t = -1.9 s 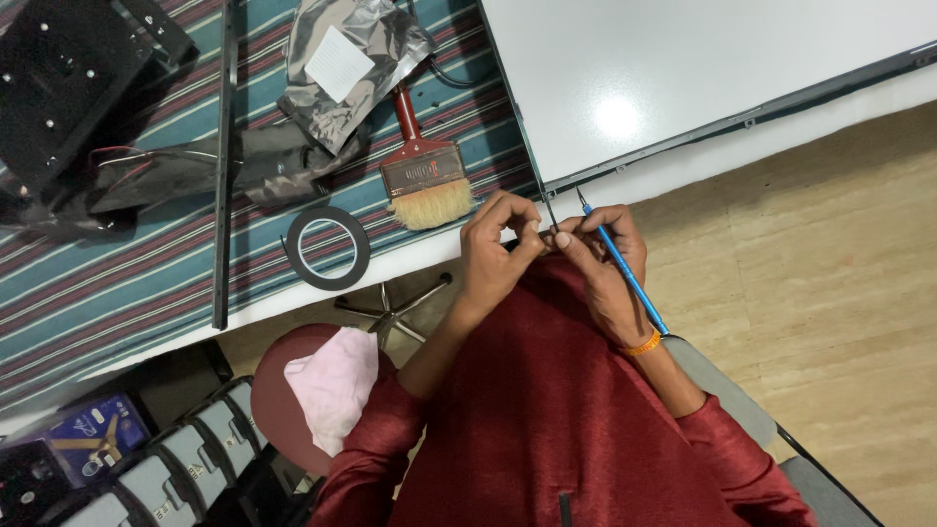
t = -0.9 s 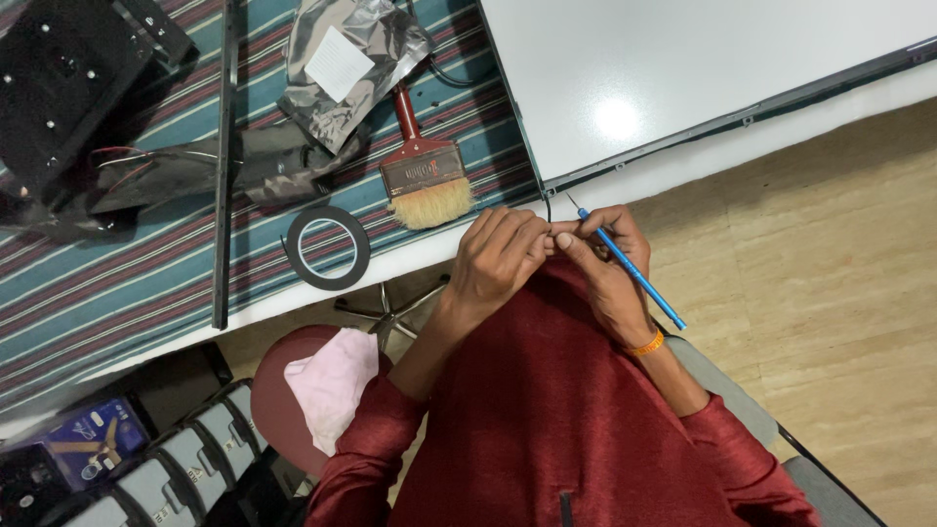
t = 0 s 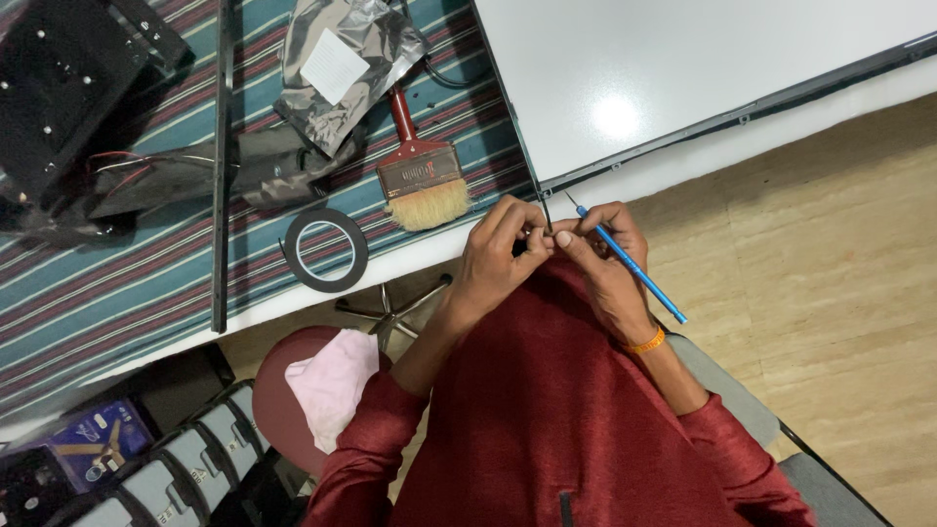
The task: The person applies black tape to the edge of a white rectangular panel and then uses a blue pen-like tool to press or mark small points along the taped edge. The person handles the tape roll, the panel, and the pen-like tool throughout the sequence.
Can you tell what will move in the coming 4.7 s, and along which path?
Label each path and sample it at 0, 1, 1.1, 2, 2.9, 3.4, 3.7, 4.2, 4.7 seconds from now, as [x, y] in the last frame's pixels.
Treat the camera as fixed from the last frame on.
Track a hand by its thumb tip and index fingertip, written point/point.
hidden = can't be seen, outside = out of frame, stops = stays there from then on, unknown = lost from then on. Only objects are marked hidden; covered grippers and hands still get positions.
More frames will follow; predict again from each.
left hand: [546, 230]/[541, 222] [557, 244]/[546, 224] [557, 245]/[546, 224] [554, 238]/[545, 225] [556, 228]/[550, 219] [558, 225]/[556, 219] [554, 224]/[552, 221] [553, 226]/[553, 218] [545, 225]/[542, 219]

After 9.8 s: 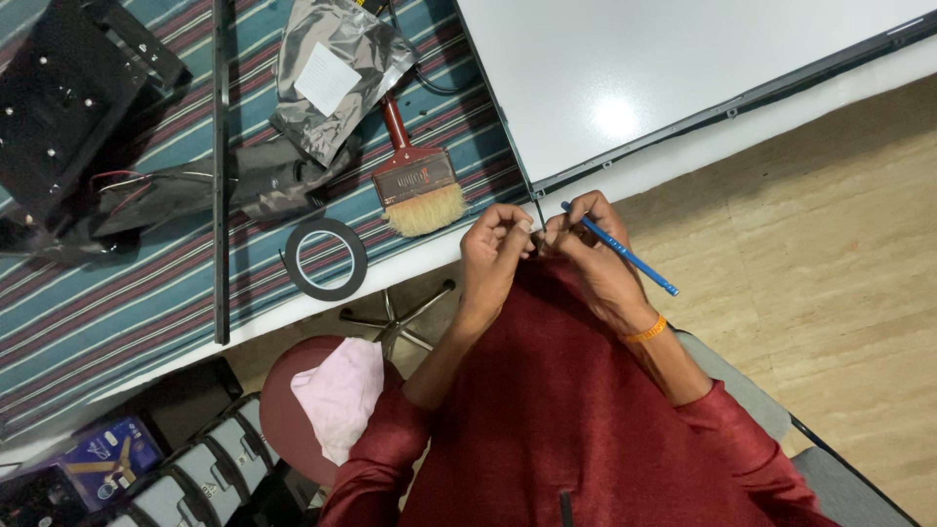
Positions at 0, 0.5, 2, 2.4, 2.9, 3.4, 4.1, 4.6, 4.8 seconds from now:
blue craft knife: [613, 244] [619, 264] [595, 258] [599, 267] [599, 243] [603, 231] [610, 229] [605, 235] [605, 235]
left hand: [528, 224]/[533, 222] [527, 225]/[535, 224] [533, 219]/[532, 212] [533, 211]/[530, 213] [540, 212]/[536, 207] [549, 211]/[540, 211] [542, 211]/[539, 200] [542, 213]/[534, 209] [540, 210]/[534, 210]
right hand: [553, 229]/[572, 221] [570, 238]/[577, 231] [548, 231]/[542, 227] [564, 230]/[574, 222] [559, 203]/[573, 200] [552, 203]/[574, 196] [556, 198]/[583, 193] [552, 203]/[582, 200] [557, 203]/[579, 200]

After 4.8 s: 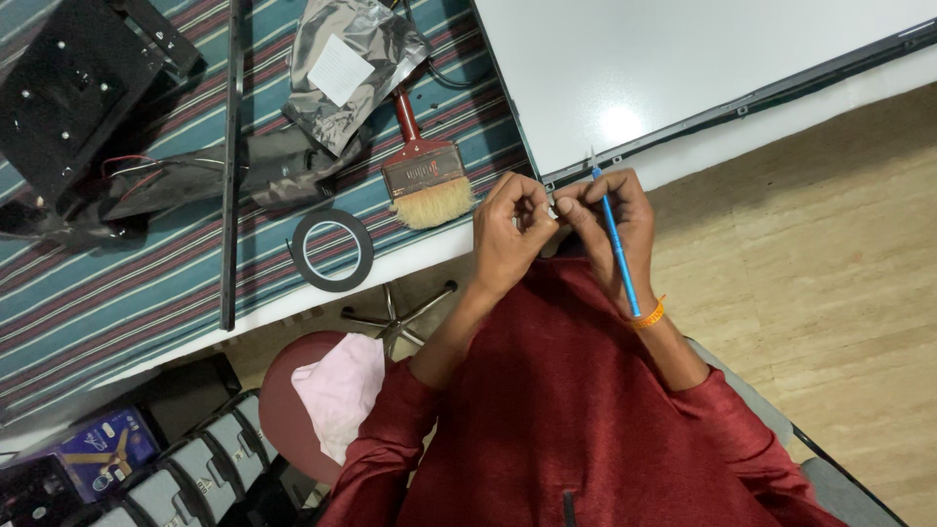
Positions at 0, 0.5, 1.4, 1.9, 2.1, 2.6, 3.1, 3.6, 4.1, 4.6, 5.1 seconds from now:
blue craft knife: [613, 234] [612, 236] [605, 239] [614, 249] [611, 249] [604, 249] [606, 238] [607, 252] [609, 256] [608, 267] [594, 265]
left hand: [549, 207]/[543, 206] [546, 209]/[544, 202] [548, 211]/[543, 208] [550, 207]/[548, 206] [558, 208]/[553, 208] [555, 211]/[555, 204] [556, 212]/[550, 210] [534, 213]/[531, 211] [525, 207]/[524, 201] [527, 242]/[521, 230] [530, 231]/[529, 215]
right hand: [567, 201]/[589, 198] [564, 201]/[587, 197] [559, 205]/[582, 203] [566, 214]/[586, 211] [569, 211]/[591, 210] [567, 221]/[593, 216] [567, 207]/[595, 203] [568, 219]/[594, 216] [580, 220]/[595, 218] [572, 237]/[591, 234] [555, 235]/[581, 231]

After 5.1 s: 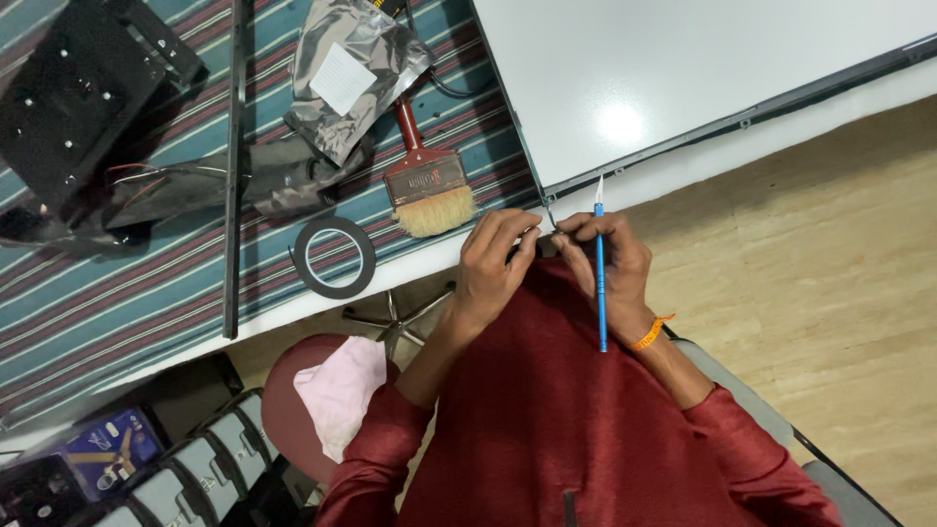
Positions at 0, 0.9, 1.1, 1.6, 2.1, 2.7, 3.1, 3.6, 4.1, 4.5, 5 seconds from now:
blue craft knife: [600, 266] [605, 268] [605, 269] [606, 269] [592, 265] [574, 290] [595, 301] [633, 283] [630, 215] [601, 202] [595, 191]
thin strip of black tape: [552, 220] [553, 215] [555, 221] [555, 224] [554, 224] [532, 236] [546, 245] [509, 245] stops
left hand: [535, 232]/[534, 217] [555, 233]/[555, 223] [551, 229]/[549, 220] [545, 232]/[549, 216] [545, 227]/[549, 211] [515, 217]/[517, 204] [525, 208]/[527, 195] [492, 216]/[490, 205] [475, 194]/[471, 184] [459, 199]/[457, 192] [460, 197]/[461, 191]
right hand: [560, 236]/[587, 232] [570, 234]/[589, 233] [568, 235]/[588, 233] [568, 234]/[590, 232] [563, 234]/[578, 232] [550, 251]/[561, 255] [573, 268]/[580, 265] [586, 251]/[581, 229] [562, 208]/[565, 192] [550, 215]/[557, 199] [545, 212]/[543, 204]

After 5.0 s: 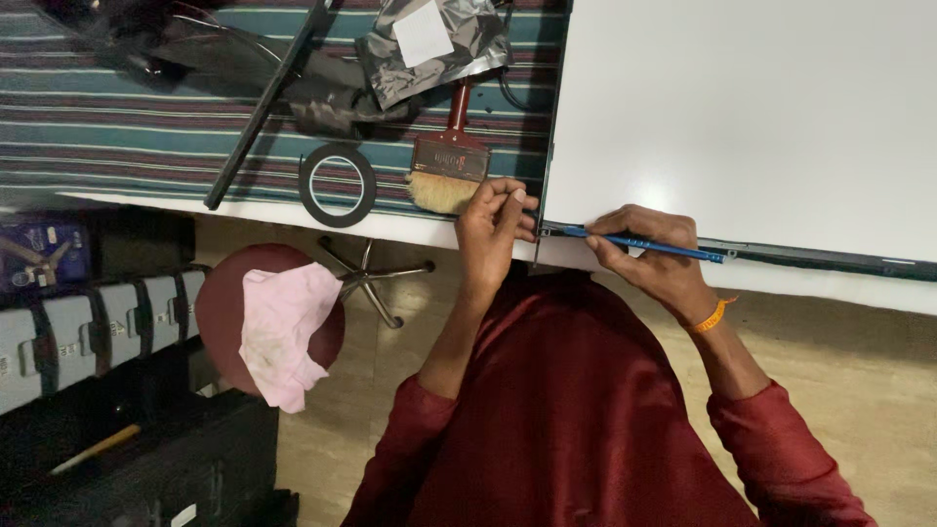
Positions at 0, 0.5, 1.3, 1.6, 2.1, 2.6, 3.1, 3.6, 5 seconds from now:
blue craft knife: [641, 243] [633, 240] [632, 245] [645, 256] [612, 260] [675, 315] [770, 371] outside outside
thin strip of black tape: [537, 250] [537, 250] [537, 250] [537, 250] [558, 251] [623, 280] [694, 324] hidden hidden
left hand: [521, 192]/[523, 188] [518, 193]/[522, 190] [520, 195]/[525, 194] [521, 197]/[527, 194] [525, 199]/[531, 194] [557, 219]/[561, 224] [535, 222]/[534, 216] [892, 360]/[906, 352] outside
right hand: [590, 240]/[592, 232] [585, 239]/[589, 233] [591, 242]/[604, 239] [607, 241]/[599, 235] [564, 248]/[594, 251] [639, 283]/[672, 293] [738, 337]/[758, 347] [912, 379]/outside outside

